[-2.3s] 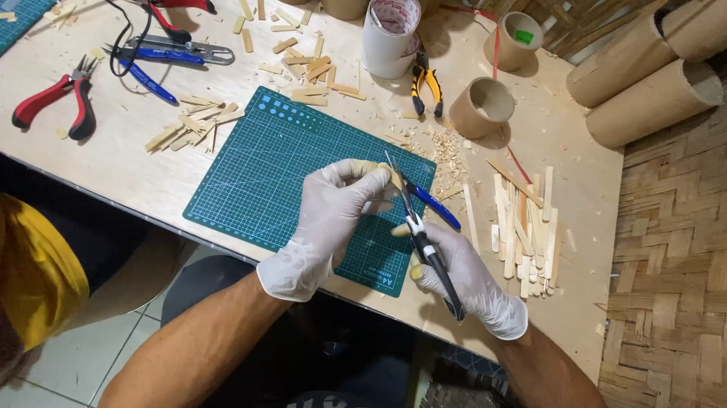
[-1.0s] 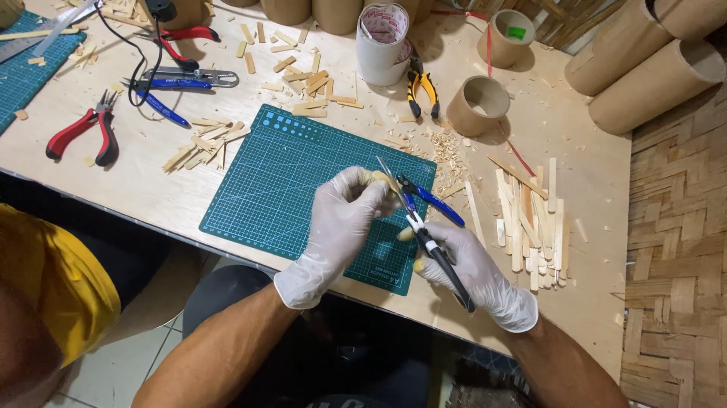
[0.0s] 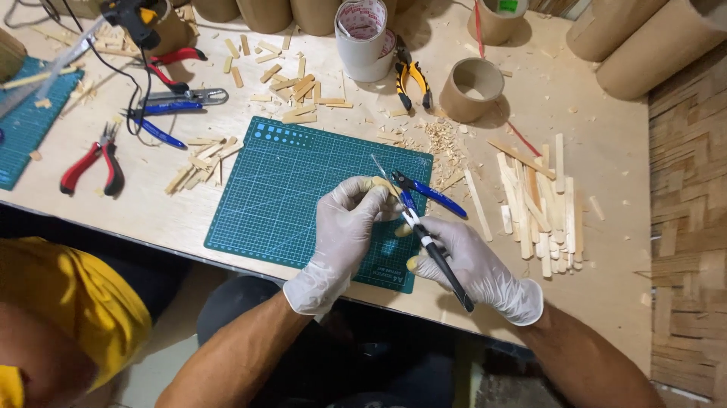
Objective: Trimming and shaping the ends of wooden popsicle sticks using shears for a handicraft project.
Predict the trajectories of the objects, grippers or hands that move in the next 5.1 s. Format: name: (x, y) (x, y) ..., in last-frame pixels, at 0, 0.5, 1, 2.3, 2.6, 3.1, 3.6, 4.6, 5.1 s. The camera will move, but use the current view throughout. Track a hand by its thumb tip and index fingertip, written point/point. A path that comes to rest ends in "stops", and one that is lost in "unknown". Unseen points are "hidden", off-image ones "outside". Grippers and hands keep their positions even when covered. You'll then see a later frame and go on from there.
short wooden popsicle stick piece: (386, 186) (386, 190) (385, 191) (379, 178) (385, 172) (386, 171) (393, 181) stops
left hand: (388, 190)/(392, 192) (385, 190)/(390, 194) (386, 191)/(390, 193) (385, 184)/(383, 186) (391, 179)/(388, 184) (391, 191)/(396, 194) (398, 203)/(400, 205) (391, 203)/(395, 211) (398, 205)/(400, 206)
right hand: (400, 257)/(402, 242) (398, 269)/(402, 245) (398, 269)/(402, 249) (415, 270)/(395, 233) (409, 259)/(400, 227) (405, 266)/(401, 246) (407, 266)/(392, 238) (415, 264)/(407, 256) (418, 280)/(394, 227)

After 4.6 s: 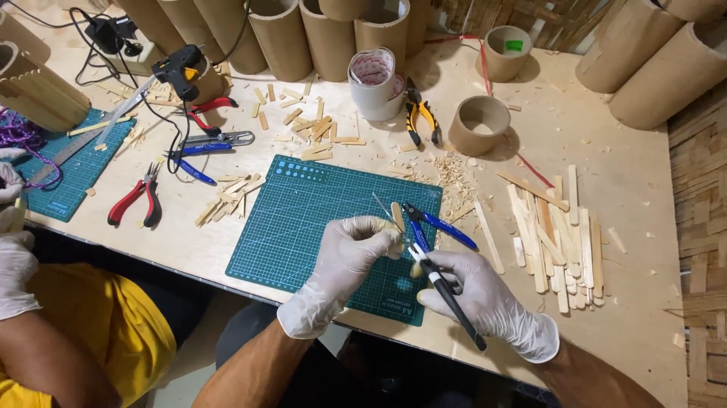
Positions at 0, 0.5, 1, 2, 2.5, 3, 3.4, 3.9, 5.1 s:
black and white scissors: (423, 261) (425, 259) (473, 210) (484, 214) (481, 217) (480, 210) (471, 223) (459, 218) (455, 207)
short wooden popsicle stick piece: (398, 216) (398, 215) (407, 237) (444, 245) (440, 249) (437, 249) (434, 254) (428, 250) (358, 211)
left hand: (397, 236)/(400, 243) (403, 237)/(406, 238) (406, 254)/(410, 257) (436, 254)/(438, 255) (440, 256)/(443, 263) (449, 259)/(444, 259) (443, 269)/(435, 259) (433, 258)/(429, 242) (354, 206)/(355, 213)
right hand: (423, 295)/(415, 287) (423, 311)/(403, 258) (445, 264)/(450, 226) (446, 241)/(462, 212) (441, 246)/(457, 216) (437, 247)/(451, 212) (432, 252)/(449, 221) (420, 262)/(435, 218) (425, 258)/(439, 223)

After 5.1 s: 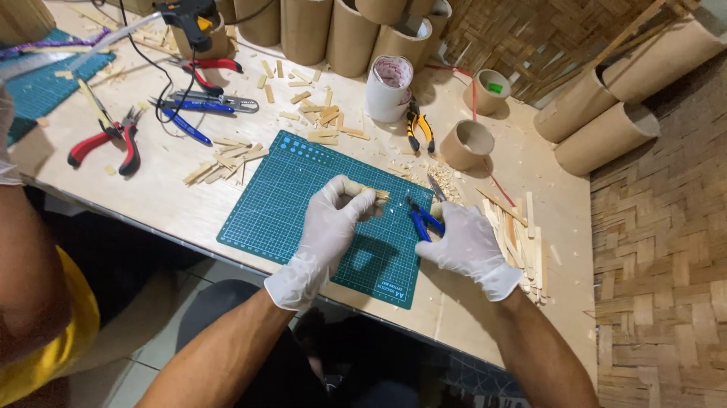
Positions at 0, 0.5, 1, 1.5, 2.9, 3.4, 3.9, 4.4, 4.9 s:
black and white scissors: (441, 198) (441, 198) (441, 198) (441, 198) (441, 198) (441, 198) (441, 198) (448, 213) (452, 219)
blue-handled flush cutters: (421, 218) (417, 214) (411, 213) (408, 212) (403, 215) (402, 208) (406, 215) (397, 234) (397, 234)
short wooden popsicle stick piece: (378, 195) (380, 190) (374, 188) (382, 192) (373, 187) (374, 189) (373, 184) (364, 182) (379, 188)
left hand: (376, 190)/(374, 196) (375, 185)/(371, 191) (375, 186)/(370, 190) (382, 191)/(377, 194) (378, 184)/(373, 194) (377, 187)/(373, 194) (376, 180)/(372, 189) (367, 178)/(362, 174) (381, 191)/(373, 182)
right hand: (416, 251)/(428, 223) (409, 246)/(424, 200) (405, 239)/(426, 198) (407, 237)/(423, 199) (402, 232)/(410, 203) (390, 222)/(418, 205) (393, 222)/(408, 204) (428, 228)/(433, 217) (457, 258)/(470, 230)

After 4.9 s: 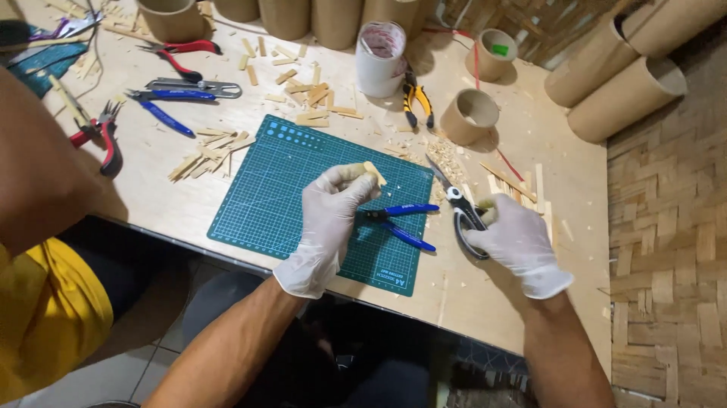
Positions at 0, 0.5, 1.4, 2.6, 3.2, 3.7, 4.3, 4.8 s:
black and white scissors: (458, 199) (438, 189) (422, 213) (416, 218) (412, 219) (413, 220) (415, 217) (420, 221)
short wooden popsicle stick piece: (375, 173) (377, 175) (387, 173) (389, 175) (386, 177) (392, 184) stops
left hand: (377, 176)/(369, 167) (378, 171)/(377, 171) (390, 170)/(388, 175) (390, 172)/(389, 179) (400, 179)/(406, 193) (404, 189)/(411, 200) (400, 184)/(404, 197) (402, 183)/(405, 193)
right hand: (463, 241)/(476, 210) (447, 239)/(432, 205) (424, 261)/(409, 220) (402, 257)/(400, 224) (393, 259)/(408, 217) (390, 255)/(405, 218) (395, 258)/(399, 223) (419, 271)/(395, 219)

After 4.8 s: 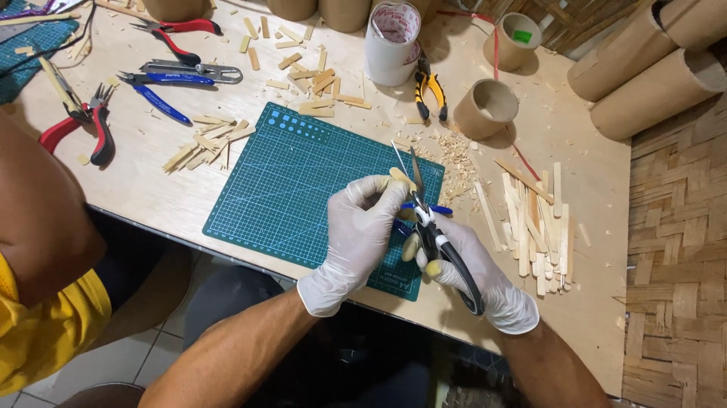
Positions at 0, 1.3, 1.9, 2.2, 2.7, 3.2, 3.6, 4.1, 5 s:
black and white scissors: (426, 220) (426, 225) (424, 227) (425, 226) (425, 220) (440, 227) (436, 229) (436, 224) (427, 229)
left hand: (408, 181)/(411, 192) (409, 190)/(414, 199) (410, 192)/(413, 202) (411, 192)/(415, 199) (418, 187)/(416, 195) (422, 193)/(414, 198) stops
right hand: (423, 278)/(400, 218) (401, 263)/(408, 222) (395, 263)/(403, 228) (400, 259)/(407, 226) (393, 263)/(407, 215) (433, 272)/(416, 233) (428, 272)/(415, 235) (420, 265)/(414, 234) (410, 264)/(412, 232)

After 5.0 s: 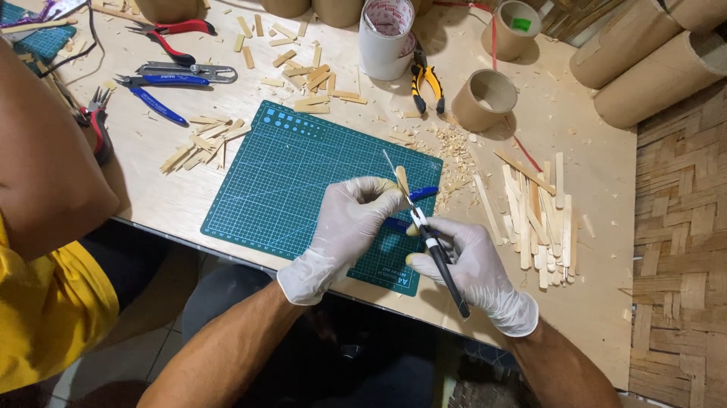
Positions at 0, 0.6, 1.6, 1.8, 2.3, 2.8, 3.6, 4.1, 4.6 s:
black and white scissors: (421, 224) (464, 199) (498, 214) stops
blue-handled flush cutters: (402, 211) (402, 211) (402, 211) (402, 211) (402, 211) (402, 211) (402, 211) (402, 211) (390, 220)
short wooden popsicle stick piece: (402, 179) (378, 155) (407, 176) (404, 177) (406, 175) hidden hidden hidden hidden
left hand: (415, 193)/(409, 198) (388, 170)/(387, 170) (415, 193)/(407, 173) (405, 183)/(399, 170) (425, 195)/(405, 146) (314, 140)/(312, 129) (300, 96)/(301, 87) (292, 68)/(298, 62) (273, 31)/(283, 26)
right hand: (406, 260)/(409, 227) (444, 243)/(471, 198) (414, 173)/(418, 166) (407, 179)/(411, 175) (423, 177)/(427, 170) (438, 170)/(440, 159) (427, 189)/(423, 167) (414, 204)/(409, 193) (397, 211)/(388, 206)

